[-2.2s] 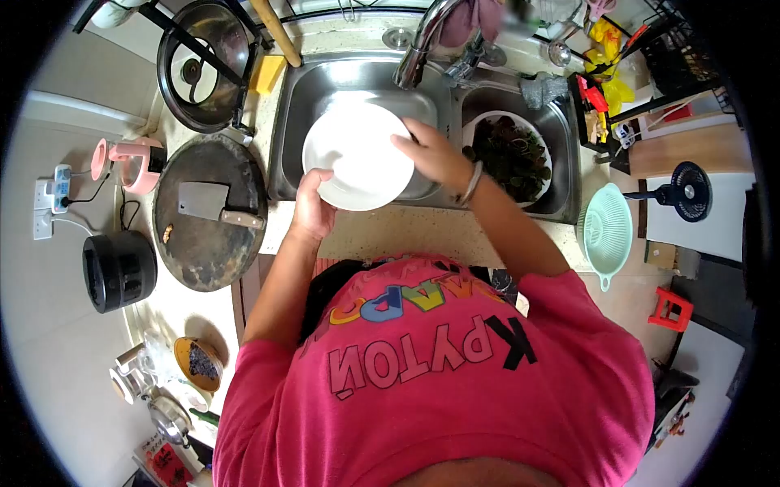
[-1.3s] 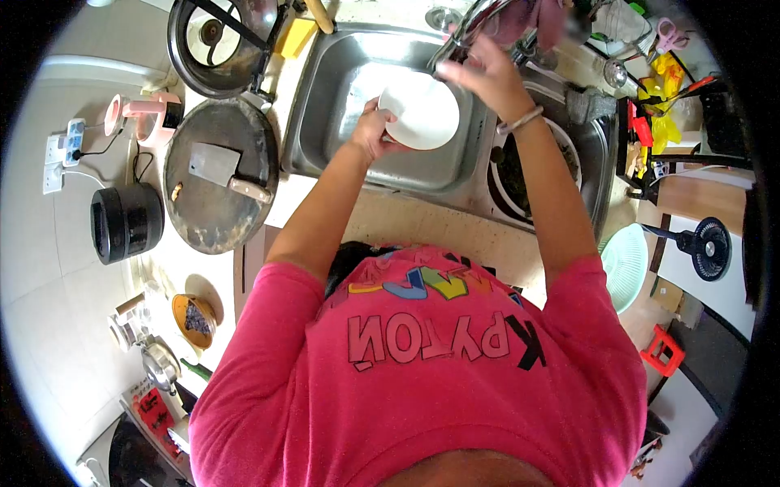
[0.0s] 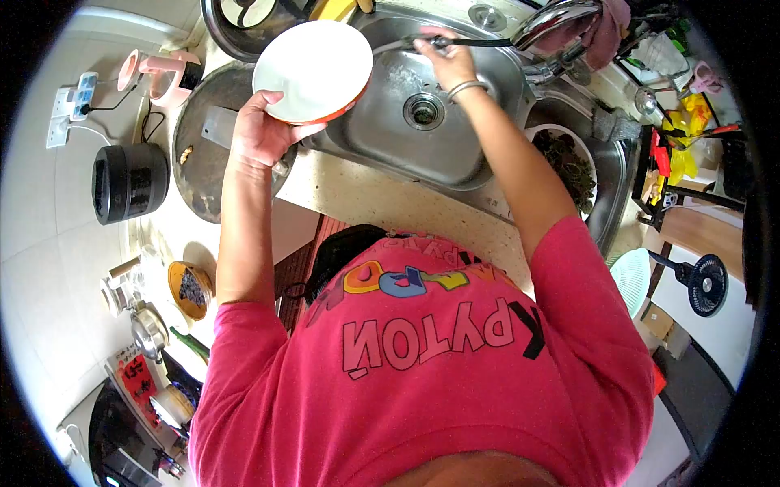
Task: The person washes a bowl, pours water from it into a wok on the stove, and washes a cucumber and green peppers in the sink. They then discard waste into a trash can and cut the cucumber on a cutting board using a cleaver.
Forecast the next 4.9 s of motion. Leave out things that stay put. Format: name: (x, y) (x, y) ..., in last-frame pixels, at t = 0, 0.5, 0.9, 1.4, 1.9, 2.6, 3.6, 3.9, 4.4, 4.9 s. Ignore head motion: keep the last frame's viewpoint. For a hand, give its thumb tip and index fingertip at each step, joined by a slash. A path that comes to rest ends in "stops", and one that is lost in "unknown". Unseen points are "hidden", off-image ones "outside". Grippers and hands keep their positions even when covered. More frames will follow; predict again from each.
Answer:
white bowl with red outside: (313, 72) (334, 73) (332, 80) (321, 81) (384, 78) (456, 106) (457, 89) (469, 89) (465, 99) (453, 101)
chrome pull-out faucet head: (427, 44) (515, 69) (508, 87) (486, 84) (499, 82) (497, 63) stops
left hand: (280, 95)/(294, 80) (303, 93)/(314, 77) (299, 101)/(314, 85) (290, 103)/(303, 85) (360, 95)/(360, 80) (431, 108)/(426, 97) (429, 91)/(430, 92) (438, 83)/(440, 84) (443, 96)/(446, 97) (428, 97)/(432, 97)
right hand: (414, 44)/(419, 33) (498, 68)/(515, 59) (495, 71)/(507, 67) (477, 68)/(478, 68) (487, 70)/(491, 74) (533, 90)/(545, 89) (534, 104)/(540, 95) stops

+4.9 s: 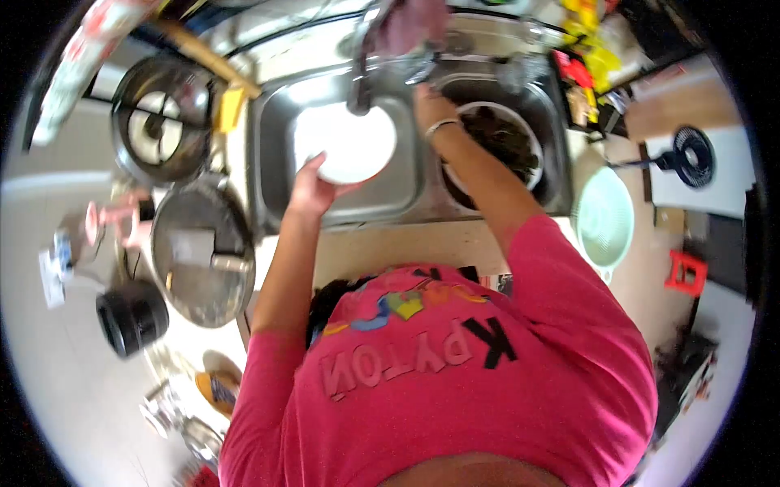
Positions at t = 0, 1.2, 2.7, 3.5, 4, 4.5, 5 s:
white bowl with red outside: (351, 144) (318, 237) outside outside outside outside outside
left hand: (326, 154)/(333, 148) (285, 261)/(286, 243) (474, 465)/(476, 459) outside outside outside outside
right hand: (424, 100)/(427, 93) (359, 218)/(347, 222) outside outside outside outside outside

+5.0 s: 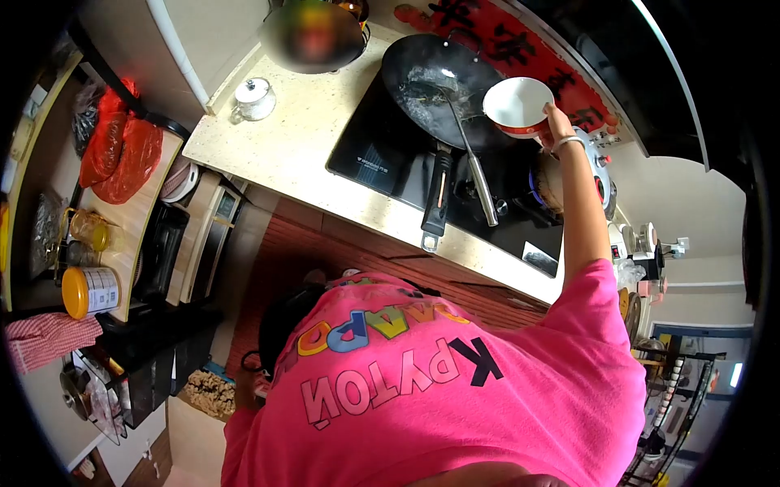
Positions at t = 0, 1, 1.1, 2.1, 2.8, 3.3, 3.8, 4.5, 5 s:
white bowl with red outside: (519, 106) (550, 85) (566, 105) (534, 405) (604, 392) (623, 398) stops
left hand: (253, 367)/(256, 368) (237, 349)/(241, 349) (237, 340)/(241, 340) (493, 340)/(472, 328) (613, 383)/(609, 381) (624, 395)/(622, 391) stops
right hand: (544, 107)/(537, 114) (561, 110)/(553, 112) (575, 140)/(569, 142) (534, 421)/(530, 416) (603, 405)/(598, 401) (610, 418)/(615, 418) (608, 412)/(609, 413) stops

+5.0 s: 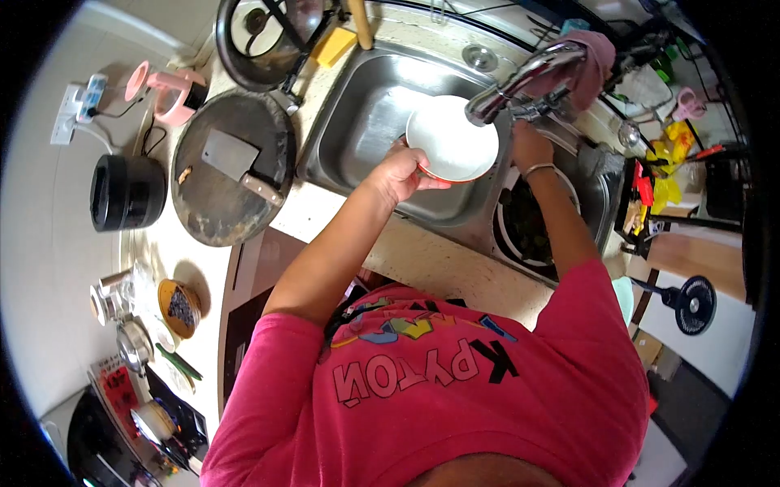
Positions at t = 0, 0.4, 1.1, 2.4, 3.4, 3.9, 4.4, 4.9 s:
white bowl with red outside: (452, 139) (399, 157) (214, 420) (153, 445) (152, 463) (169, 471) (292, 462) (297, 446)
left hand: (429, 162)/(428, 139) (366, 193)/(363, 161) (243, 472)/(243, 458) outside (284, 480)/(286, 477) (279, 480)/(280, 479) (276, 473)/(275, 471) (276, 450)/(275, 442)
right hand: (518, 136)/(521, 130) (514, 143)/(530, 126) (212, 439)/(214, 435) (150, 453)/(151, 451) (148, 475)/(143, 472) (170, 483)/(169, 478) (299, 479)/(295, 468) (305, 469)/(307, 457)

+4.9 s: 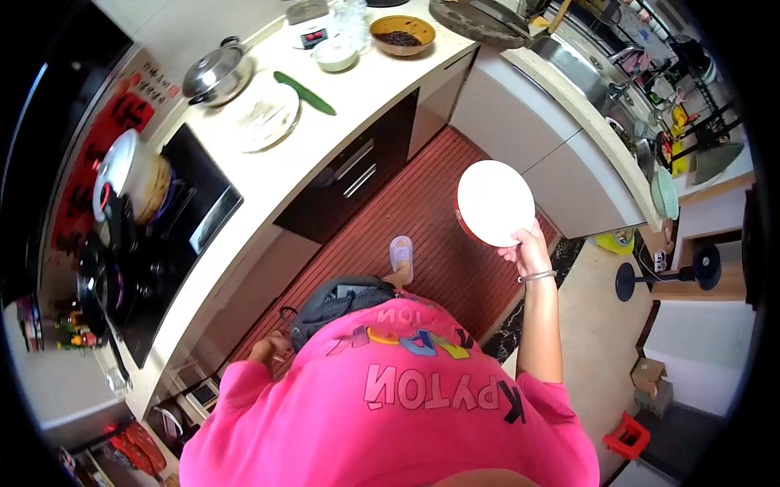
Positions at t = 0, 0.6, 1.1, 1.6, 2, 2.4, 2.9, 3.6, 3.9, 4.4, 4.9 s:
white bowl with red outside: (495, 203) (514, 75) (485, 19) (481, 10) (474, 8) stops
long metal spatula: (107, 317) (107, 317) (107, 317) (107, 317) (107, 317) (107, 317) (107, 317) (93, 366) (98, 372) (110, 356) (107, 352)
left hand: (295, 346)/(295, 335) (345, 250)/(341, 247) (405, 275)/(401, 271) (454, 301)/(450, 305) (378, 365)/(377, 366) (327, 407)/(331, 407) (312, 461)/(317, 459) (234, 469)/(237, 469) (247, 479)/(250, 480) (252, 484)/(256, 484) (234, 475)/(239, 476)
right hand: (515, 231)/(516, 213) (533, 86)/(527, 88) (495, 28)/(489, 29) (497, 7)/(504, 15) (269, 183)/(263, 192) (211, 328)/(217, 332) (108, 329)/(124, 335) (95, 392)/(99, 397) (103, 400)/(107, 402) (125, 388)/(128, 391) (130, 391)/(131, 383)

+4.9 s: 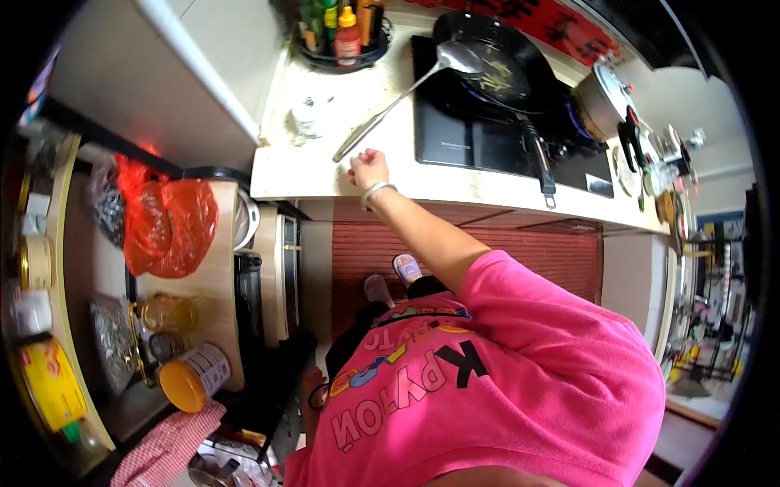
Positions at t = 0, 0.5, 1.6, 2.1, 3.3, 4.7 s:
black wok: (494, 62) (494, 62) (518, 71) (527, 71) (675, 175) hidden
left hand: (319, 365)/(323, 368) (325, 323)/(322, 325) (553, 157)/(550, 168) (554, 153)/(553, 166) (659, 261)/(665, 240) (684, 228)/(681, 222)
right hand: (350, 157)/(362, 152) (491, 269)/(492, 264) (518, 302)/(518, 302) (510, 320)/(512, 318) (576, 317)/(573, 316) (677, 316)/(676, 315)

